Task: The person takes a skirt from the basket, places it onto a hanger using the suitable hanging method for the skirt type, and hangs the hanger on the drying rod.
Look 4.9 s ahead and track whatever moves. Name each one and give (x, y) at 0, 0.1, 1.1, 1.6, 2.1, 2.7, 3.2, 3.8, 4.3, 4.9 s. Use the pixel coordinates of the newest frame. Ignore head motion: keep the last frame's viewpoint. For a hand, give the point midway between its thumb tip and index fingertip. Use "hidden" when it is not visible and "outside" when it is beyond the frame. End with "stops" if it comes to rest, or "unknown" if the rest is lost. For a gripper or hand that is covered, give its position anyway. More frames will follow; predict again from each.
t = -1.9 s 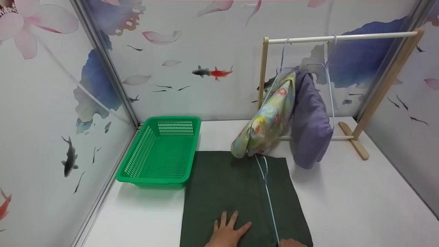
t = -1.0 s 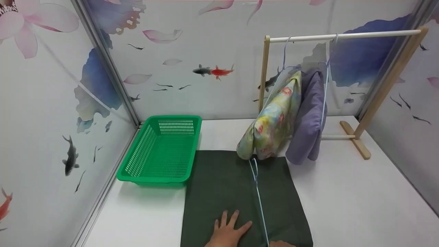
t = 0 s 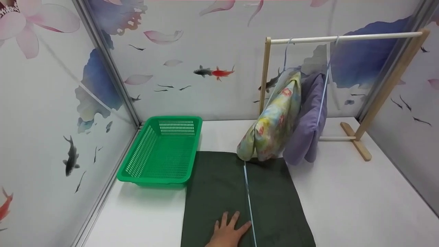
dark green skirt: (244, 201) (243, 201) (245, 201) (245, 201) (245, 202) (245, 201) (246, 201) (245, 200) (246, 199) (253, 204)
light blue wire hanger: (248, 198) (248, 197) (240, 196) (236, 196) (235, 196) (236, 195) (239, 193) (249, 185) (257, 173) (259, 160)
left hand: (254, 236) (249, 233) (240, 228) (241, 228) (241, 228) (242, 229) (244, 228) (241, 223) (244, 216) (234, 198)

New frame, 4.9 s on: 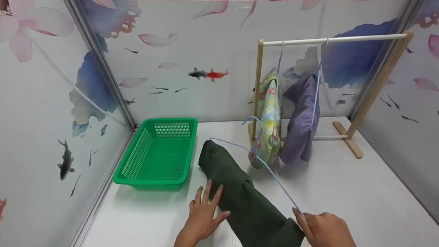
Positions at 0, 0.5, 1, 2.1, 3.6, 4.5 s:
dark green skirt: (248, 202) (255, 208) (254, 221) (259, 224) (265, 221) (267, 232)
light blue wire hanger: (254, 159) (257, 161) (259, 170) (262, 182) (262, 174) (276, 188)
left hand: (230, 198) (203, 169) (200, 177) (188, 192) (188, 191) (201, 197)
right hand: (303, 222) (325, 205) (332, 201) (323, 215) (341, 193) (325, 217)

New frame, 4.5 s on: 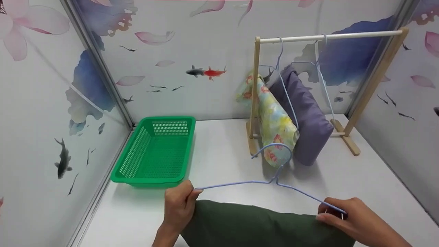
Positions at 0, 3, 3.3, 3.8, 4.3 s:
dark green skirt: (264, 228) (379, 138) (363, 129) (347, 128) hidden
light blue wire hanger: (273, 185) (405, 73) (379, 68) (356, 70) hidden
left hand: (199, 195) (211, 193) (212, 195) (210, 199) unknown
right hand: (321, 213) (434, 119) (404, 104) (377, 103) unknown

